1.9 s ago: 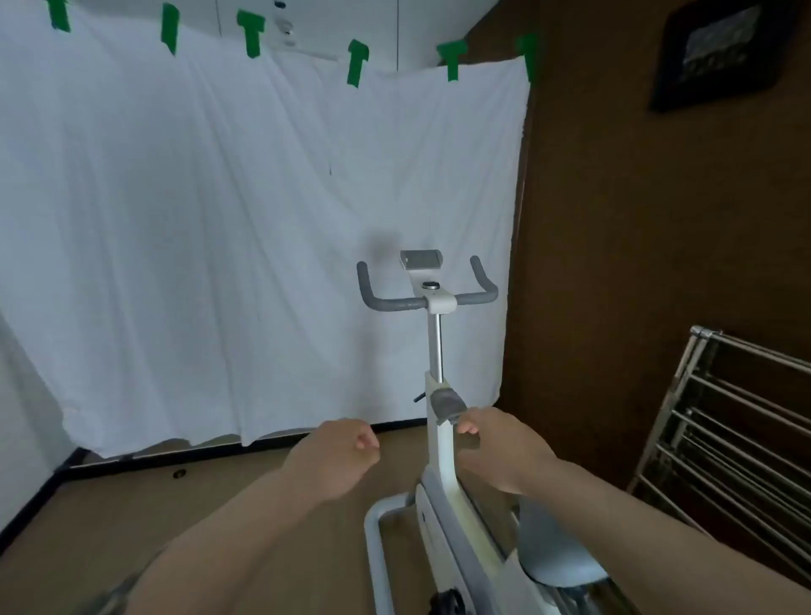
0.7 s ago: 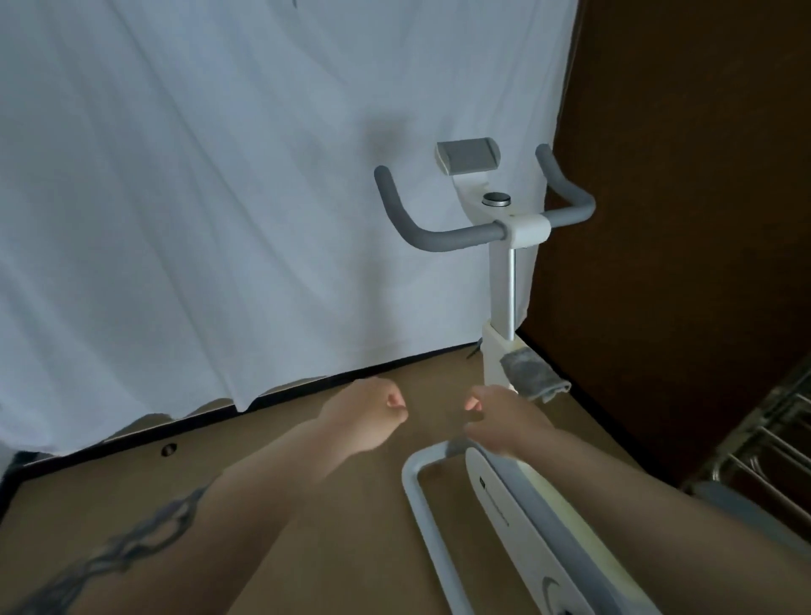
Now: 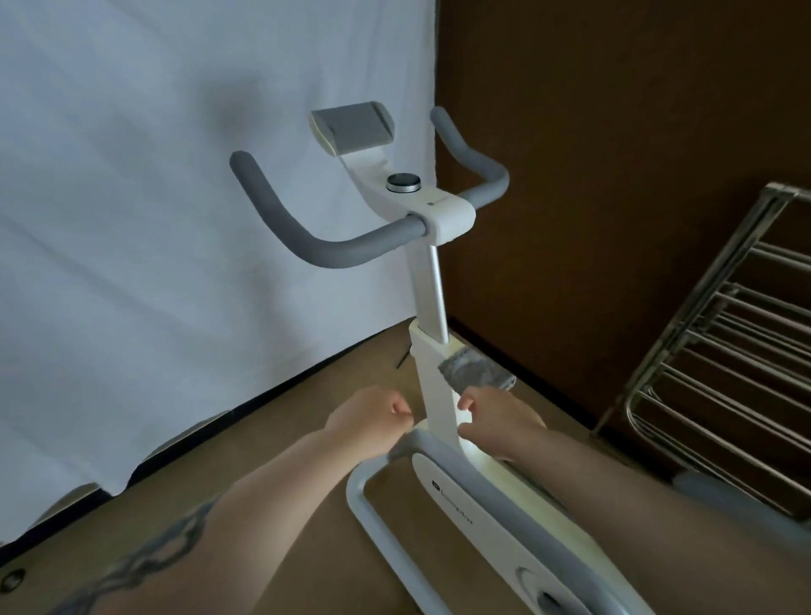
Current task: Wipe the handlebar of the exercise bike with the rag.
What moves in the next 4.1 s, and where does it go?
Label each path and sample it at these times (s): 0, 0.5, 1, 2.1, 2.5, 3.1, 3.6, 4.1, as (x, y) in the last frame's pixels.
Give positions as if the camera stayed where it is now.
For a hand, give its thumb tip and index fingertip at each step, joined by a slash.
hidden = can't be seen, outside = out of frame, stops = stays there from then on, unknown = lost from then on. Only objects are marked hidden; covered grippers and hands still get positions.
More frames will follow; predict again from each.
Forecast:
gray rag: (475, 372) (475, 372) (475, 372) (460, 356) (457, 328) (394, 221) (395, 222) (398, 229)
left hand: (411, 411)/(417, 415) (435, 377)/(439, 384) (428, 374)/(426, 382) (433, 362)/(436, 369) (425, 330)/(427, 336) (369, 236)/(376, 231) (369, 222)/(372, 231) (369, 222)/(369, 231)
right hand: (457, 422)/(456, 403) (469, 388)/(467, 378) (470, 392)/(465, 373) (474, 355)/(471, 352) (460, 303)/(458, 302) (383, 218)/(390, 207) (393, 220)/(388, 207) (398, 220)/(392, 211)

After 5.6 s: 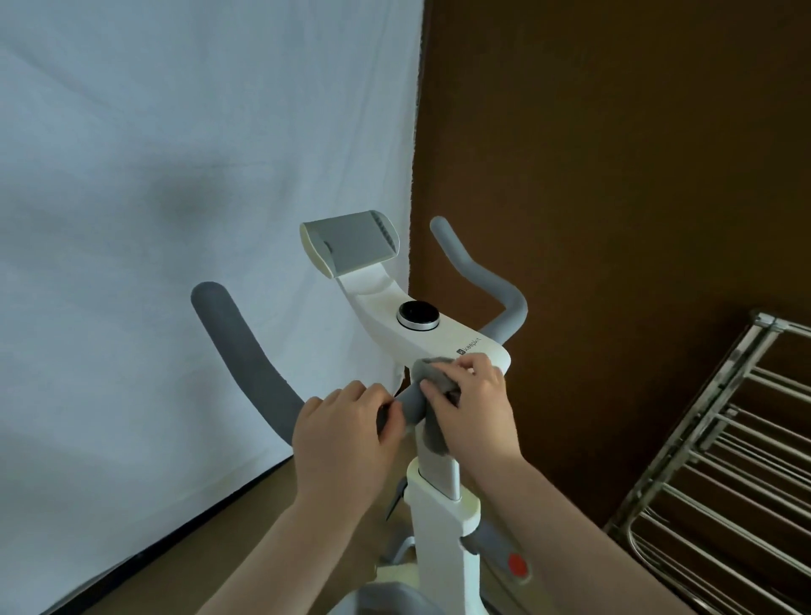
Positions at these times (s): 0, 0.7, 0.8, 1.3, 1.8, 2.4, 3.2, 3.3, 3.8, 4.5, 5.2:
gray rag: (433, 393) (424, 383) (430, 390) (435, 399) (440, 401) (436, 407) (438, 395) (446, 387) (437, 367) (422, 387) (435, 385)
left hand: (393, 400)/(386, 417) (389, 387)/(391, 401) (393, 390)/(393, 409) (399, 380)/(393, 399) (391, 396)/(382, 414) (393, 397)/(380, 416) (400, 396)/(388, 411) (399, 398)/(389, 414) (401, 381)/(389, 394) (397, 383)/(385, 404) (400, 391)/(389, 412)
right hand: (432, 370)/(434, 355) (432, 391)/(425, 375) (431, 390)/(425, 369) (438, 394)/(437, 369) (439, 397)/(451, 374) (442, 400)/(449, 390) (433, 386)/(428, 363) (437, 380)/(438, 359) (428, 361)/(424, 351) (419, 375)/(403, 372) (426, 378)/(426, 353)

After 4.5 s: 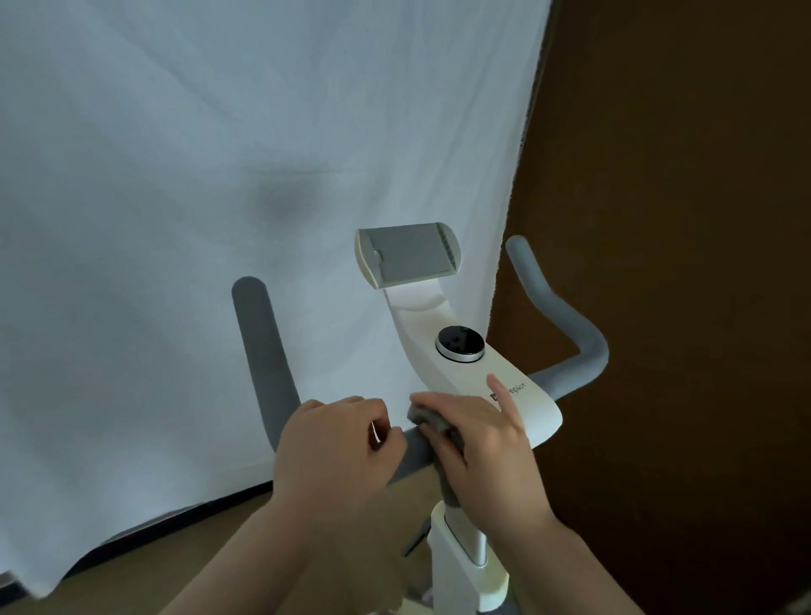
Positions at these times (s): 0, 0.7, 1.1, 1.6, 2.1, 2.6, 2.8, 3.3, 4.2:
gray rag: (433, 429) (447, 430) (442, 459) (443, 466) (442, 464) (465, 438) (443, 445) (449, 453) (453, 432)
left hand: (403, 418)/(387, 437) (402, 427)/(384, 449) (407, 417)/(385, 438) (409, 423)/(388, 441) (406, 434)/(381, 452) (410, 419)/(390, 436) (406, 415)/(390, 434) (392, 433)/(387, 451) (382, 444)/(382, 457)
right hand: (433, 413)/(417, 406) (440, 419)/(443, 390) (437, 435)/(437, 417) (464, 442)/(477, 432) (460, 433)/(471, 424) (455, 429)/(465, 400) (437, 421)/(428, 408) (426, 408)/(418, 404) (450, 390)/(437, 382)

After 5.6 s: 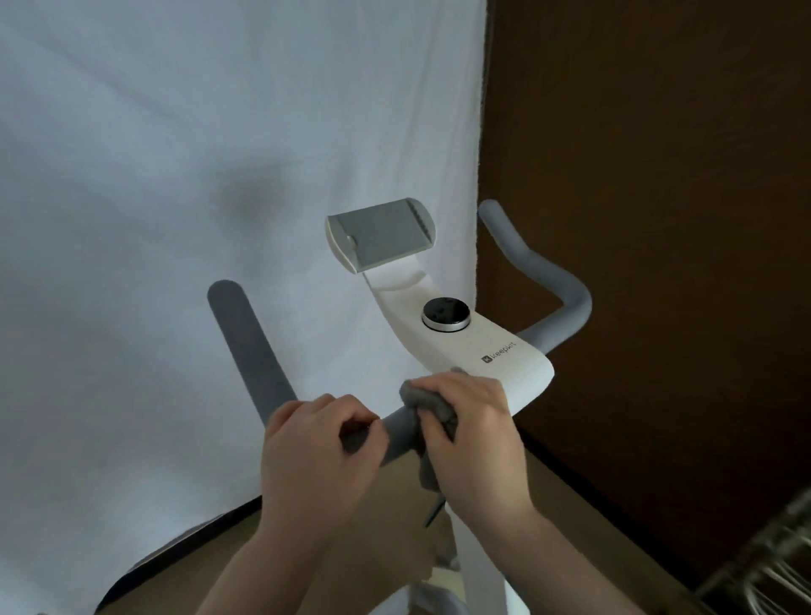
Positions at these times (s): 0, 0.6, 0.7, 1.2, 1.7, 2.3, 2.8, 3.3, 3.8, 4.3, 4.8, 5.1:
gray rag: (428, 416) (405, 440) (426, 422) (428, 420) (438, 437) (445, 440) (432, 425) (425, 398) (436, 413) (443, 367) (457, 418) (444, 443)
left hand: (380, 424)/(378, 437) (375, 407)/(381, 426) (373, 406)/(373, 434) (370, 406)/(370, 428) (367, 410)/(370, 426) (369, 410)/(371, 424) (371, 414)/(371, 429) (369, 416)/(372, 429) (367, 418)/(369, 435) (392, 406)/(390, 418) (415, 399)/(410, 408) (410, 406)/(411, 412)
right hand: (424, 409)/(411, 390) (402, 421)/(389, 394) (426, 407)/(413, 381) (425, 409)/(413, 383) (436, 422)/(459, 398) (454, 415)/(474, 401) (430, 414)/(429, 385) (428, 388)/(427, 375) (432, 399)/(436, 376) (444, 374)/(443, 345) (466, 414)/(467, 376) (437, 435)/(454, 405)

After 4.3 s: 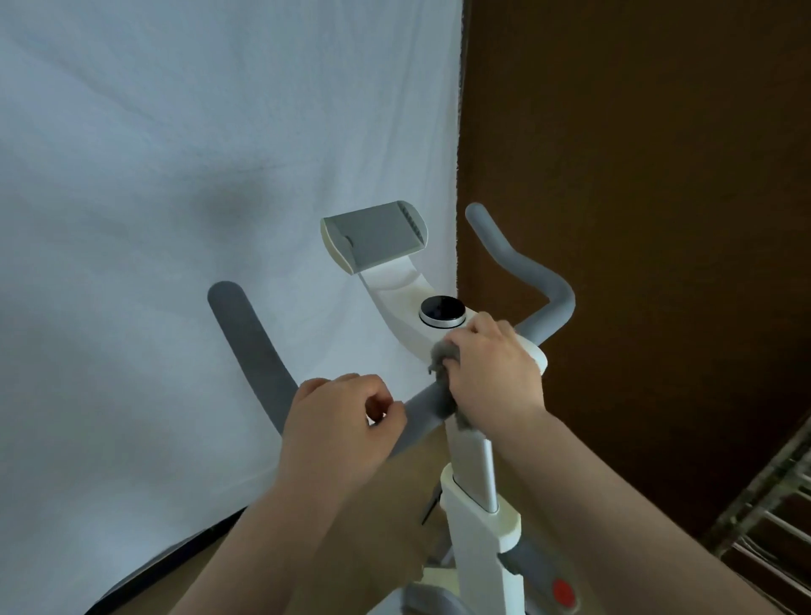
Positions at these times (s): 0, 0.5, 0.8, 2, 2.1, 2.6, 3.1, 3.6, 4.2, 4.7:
gray rag: (444, 361) (462, 409) (451, 432) (390, 442) (383, 447) (391, 439) (382, 477) (382, 471) (428, 415) (445, 394)
left hand: (402, 399)/(400, 410) (425, 391)/(418, 401) (420, 398)/(420, 404) (332, 468)/(343, 433) (336, 469)/(342, 436) (335, 471)/(339, 438) (329, 446)/(341, 434) (322, 442)/(341, 439) (357, 432)/(364, 440) (374, 420)/(376, 431)
right hand: (445, 369)/(443, 341) (470, 404)/(471, 368) (442, 426)/(460, 396) (379, 436)/(384, 415) (405, 470)/(397, 454) (388, 419)/(384, 399) (414, 443)/(409, 436) (401, 444)/(411, 439) (418, 399)/(424, 376) (434, 376)/(435, 357)

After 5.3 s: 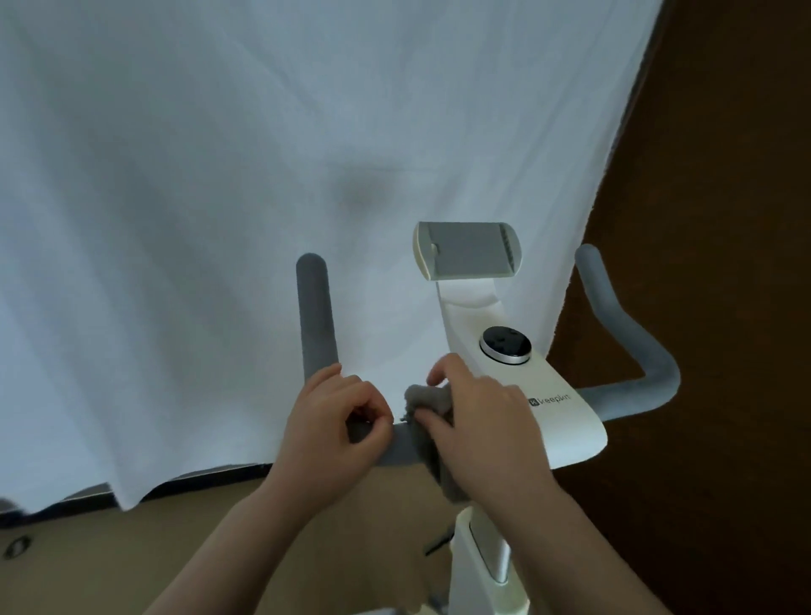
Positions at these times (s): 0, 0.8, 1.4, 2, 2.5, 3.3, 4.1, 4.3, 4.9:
gray rag: (431, 418) (374, 412) (355, 433) (351, 429) (339, 396) (380, 427) (346, 402) (361, 406) (370, 417)
left hand: (384, 416)/(381, 429) (299, 418)/(316, 388) (277, 415)/(304, 400) (294, 394)/(319, 385) (322, 390)/(320, 393) (326, 391)/(323, 391) (317, 391)/(331, 390) (317, 390)/(329, 387) (346, 404)/(351, 408)
right hand: (412, 394)/(426, 376) (360, 409)/(364, 411) (338, 418)/(337, 403) (326, 394)/(341, 399) (326, 379)/(324, 388) (368, 384)/(369, 398) (338, 399)/(341, 413) (350, 393)/(353, 405) (372, 405)/(371, 416)

